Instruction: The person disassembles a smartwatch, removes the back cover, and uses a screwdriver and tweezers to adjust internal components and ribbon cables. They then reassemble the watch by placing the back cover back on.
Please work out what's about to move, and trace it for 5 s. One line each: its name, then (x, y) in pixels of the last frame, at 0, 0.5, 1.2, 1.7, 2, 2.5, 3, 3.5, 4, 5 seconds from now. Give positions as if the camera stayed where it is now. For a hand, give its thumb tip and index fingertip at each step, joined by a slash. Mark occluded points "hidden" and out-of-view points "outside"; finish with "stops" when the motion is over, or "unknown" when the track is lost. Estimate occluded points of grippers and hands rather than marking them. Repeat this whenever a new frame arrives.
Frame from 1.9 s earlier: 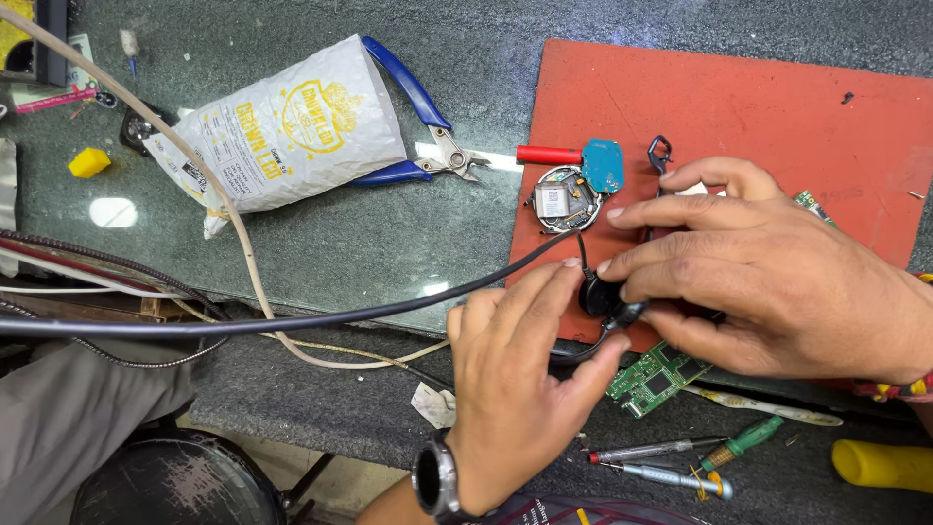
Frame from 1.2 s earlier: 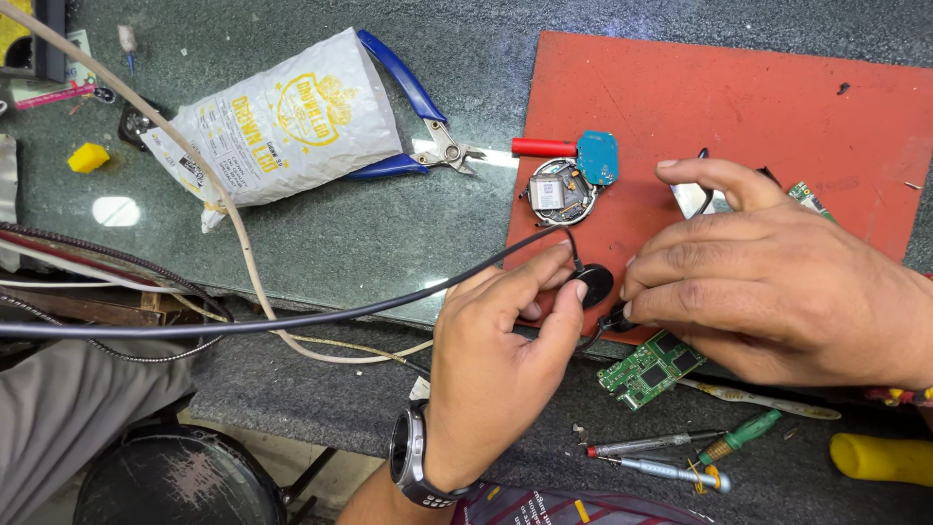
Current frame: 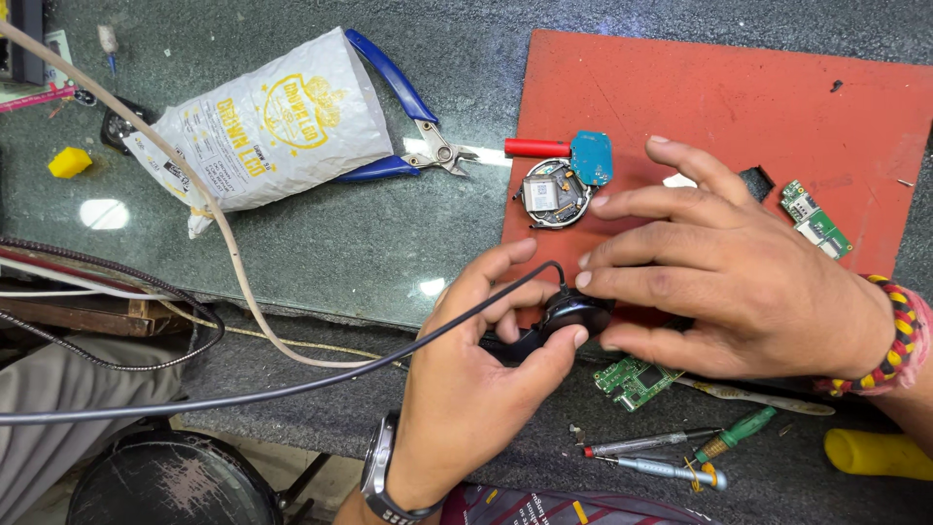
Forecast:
black smartwatch with strap: (574, 315) (559, 296) (565, 298) (563, 291) (561, 288) (562, 286) stops
black charging puck with cable: (561, 290) (555, 262) (554, 263) (552, 257) stops
left hand: (579, 337)/(531, 243) (557, 318)/(460, 219) (585, 352)/(556, 297) (594, 364)/(557, 294) (596, 368)/(557, 294) (591, 345)/(560, 289) (590, 328)/(546, 280) (591, 327)/(538, 267) (592, 327)/(542, 272) (590, 331)/(549, 280)
right hand: (612, 343)/(590, 284) (611, 308)/(587, 263) (617, 308)/(584, 266) (612, 301)/(588, 262) (627, 287)/(602, 241) (630, 277)/(613, 237) (627, 276)/(608, 237) (626, 271)/(606, 237) (627, 272)/(607, 238) (619, 248)/(588, 194)

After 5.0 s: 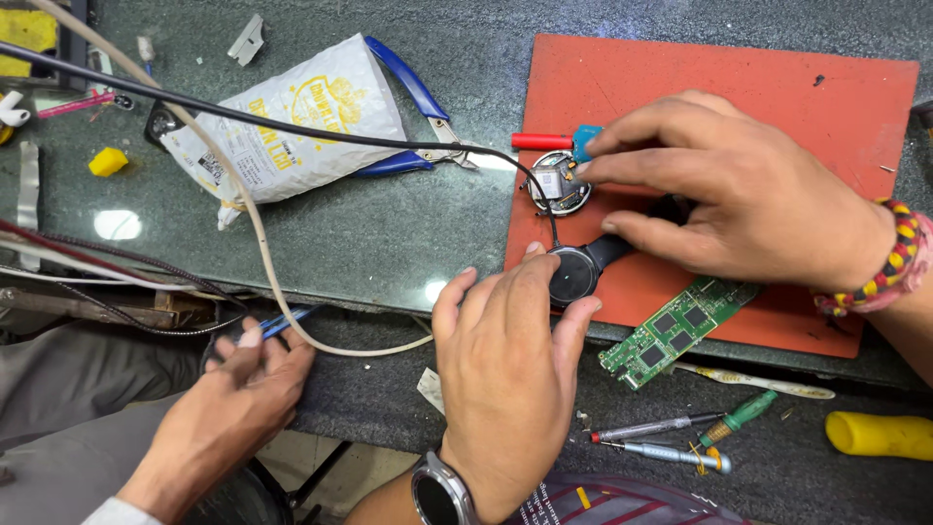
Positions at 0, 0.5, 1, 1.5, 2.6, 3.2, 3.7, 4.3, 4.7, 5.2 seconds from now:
black charging puck with cable: (555, 242) (553, 243) (553, 247) (575, 249) stops
opened round watch body: (558, 184) (556, 184) (665, 186) (699, 359) (614, 375) (718, 345) (717, 359) (725, 335) (728, 319) (715, 313)
long green circuit board: (685, 321) (685, 321) (685, 321) (685, 321) (813, 266) (910, 208) stops
left hand: (592, 308)/(553, 260) (590, 308)/(546, 257) (594, 314)/(548, 264) (648, 397)/(605, 319) (600, 409)/(597, 343) (709, 386)/(711, 324) (711, 400)/(713, 315) (709, 375)/(720, 297) (707, 358)/(711, 301) (710, 323)/(708, 286)
right hand: (619, 232)/(588, 181) (580, 231)/(512, 150) (676, 250)/(654, 134) (711, 412)/(704, 315) (709, 377)/(699, 352) (768, 379)/(803, 348) (739, 393)/(734, 350) (782, 350)/(773, 324) (763, 312)/(754, 286) (743, 312)/(738, 286)

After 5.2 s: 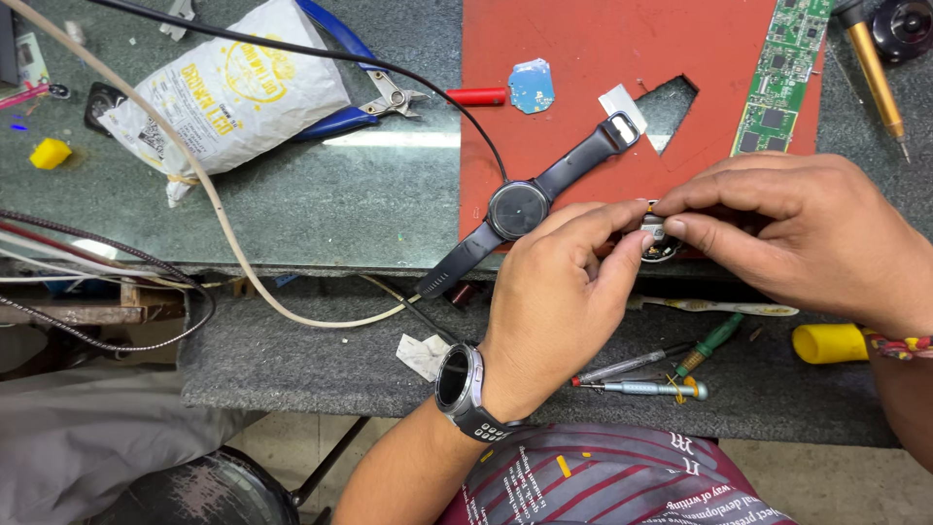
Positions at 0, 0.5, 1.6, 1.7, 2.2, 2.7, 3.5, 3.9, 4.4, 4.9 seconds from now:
gold precision screwdriver: (875, 79) (875, 79) (931, 157) (913, 195) (809, 271) (789, 274) stops
left hand: (645, 237)/(641, 203) (652, 230)/(645, 195) (654, 238)/(650, 208) (657, 237)/(651, 209) (660, 241)/(658, 215) stops
right hand: (683, 229)/(676, 205) (678, 241)/(677, 214) (925, 143)/outside (932, 188)/(931, 168) (743, 289)/(779, 265) (729, 294)/(765, 276) (731, 293)/(770, 274) (730, 296)/(771, 280) (749, 294)/(786, 274) (744, 296)/(783, 279)

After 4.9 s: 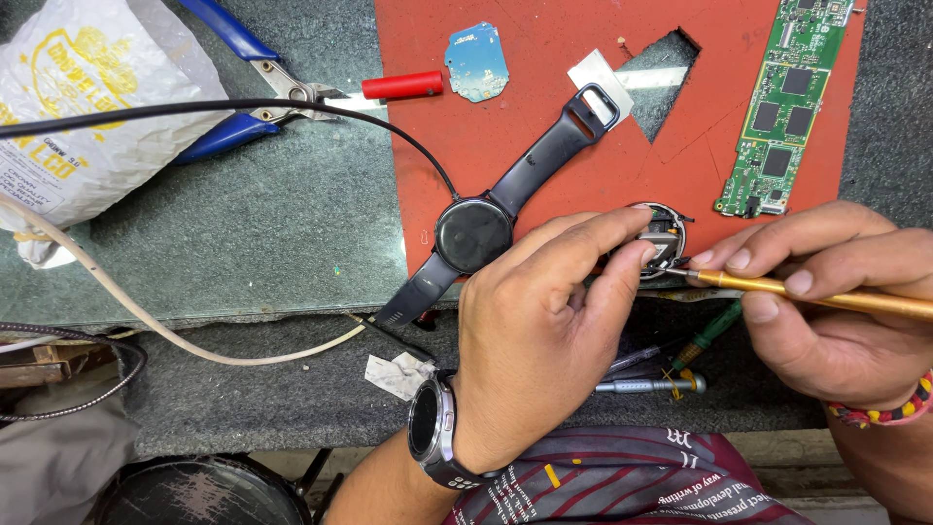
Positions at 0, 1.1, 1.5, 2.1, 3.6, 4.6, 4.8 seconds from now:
gold precision screwdriver: (828, 298) (833, 294) (805, 372) (777, 332) hidden hidden hidden
dark screwdriver with red cap: (631, 359) (631, 359) (631, 359) (631, 359) (793, 320) (795, 327) (793, 333)
right hand: (757, 290)/(810, 268) (777, 294)/(822, 276) (763, 365)/(739, 351) (763, 342)/(771, 316) (703, 303)/(750, 296) (709, 307)/(745, 311) (706, 312)/(744, 317)

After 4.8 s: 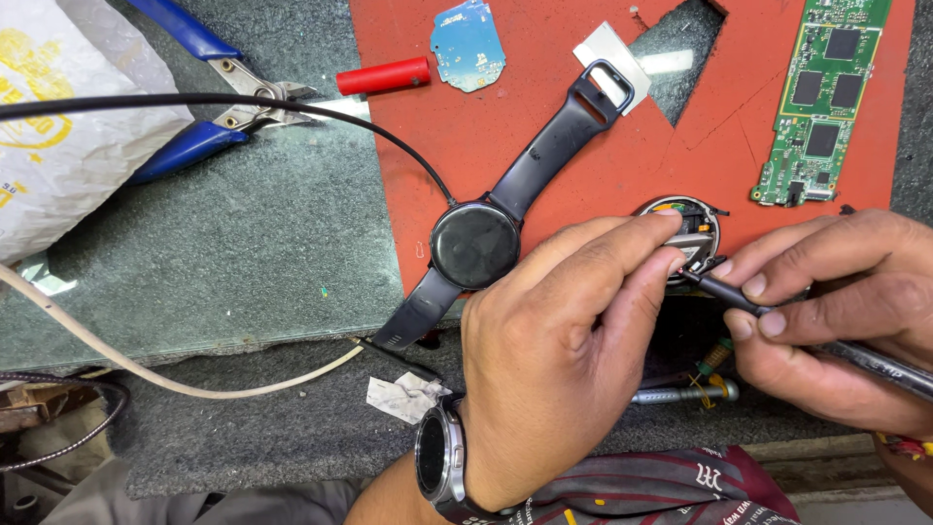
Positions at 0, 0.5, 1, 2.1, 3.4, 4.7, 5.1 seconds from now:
dark screwdriver with red cap: (831, 346) (830, 341) (829, 343) (828, 340) (762, 360) (754, 336) (754, 336)
thin metal tweezers: hidden hidden hidden hidden hidden (635, 397) (846, 401)
right hand: (728, 319)/(771, 324) (733, 319)/(772, 323) (731, 317)/(769, 322) (721, 318)/(772, 319) (727, 394)/(728, 360) (679, 439)/(666, 416) (862, 382)/(804, 392)

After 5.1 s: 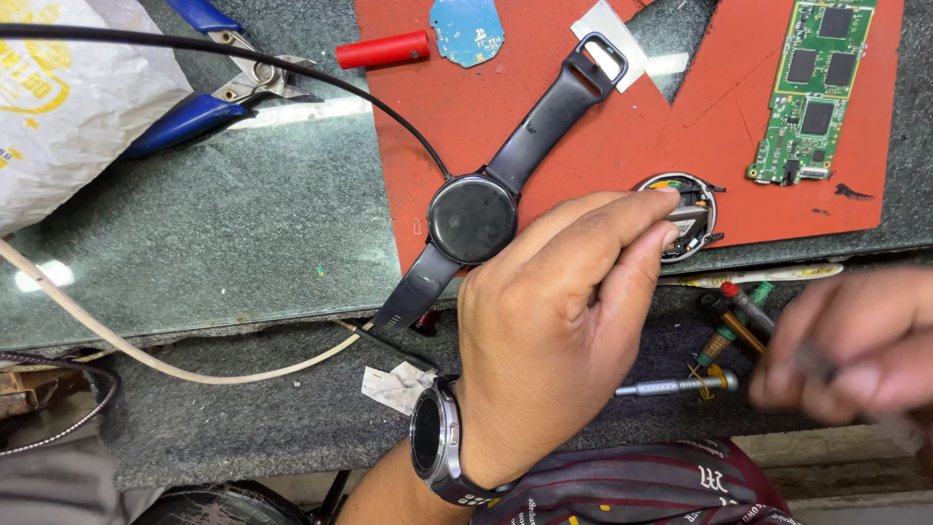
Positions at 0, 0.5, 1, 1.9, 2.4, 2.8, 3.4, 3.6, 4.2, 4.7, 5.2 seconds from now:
thin metal tweezers: (838, 379) (777, 265) (727, 258) stops
right hand: (854, 360)/(797, 371) (860, 289)/(803, 257) (765, 270)/(749, 242) (755, 269)/(744, 246) (757, 270)/(749, 248) (758, 268)/(755, 248) (755, 269)/(753, 248) (751, 267)/(752, 246) (741, 275)/(744, 253) (749, 272)/(752, 247) (753, 271)/(749, 247)

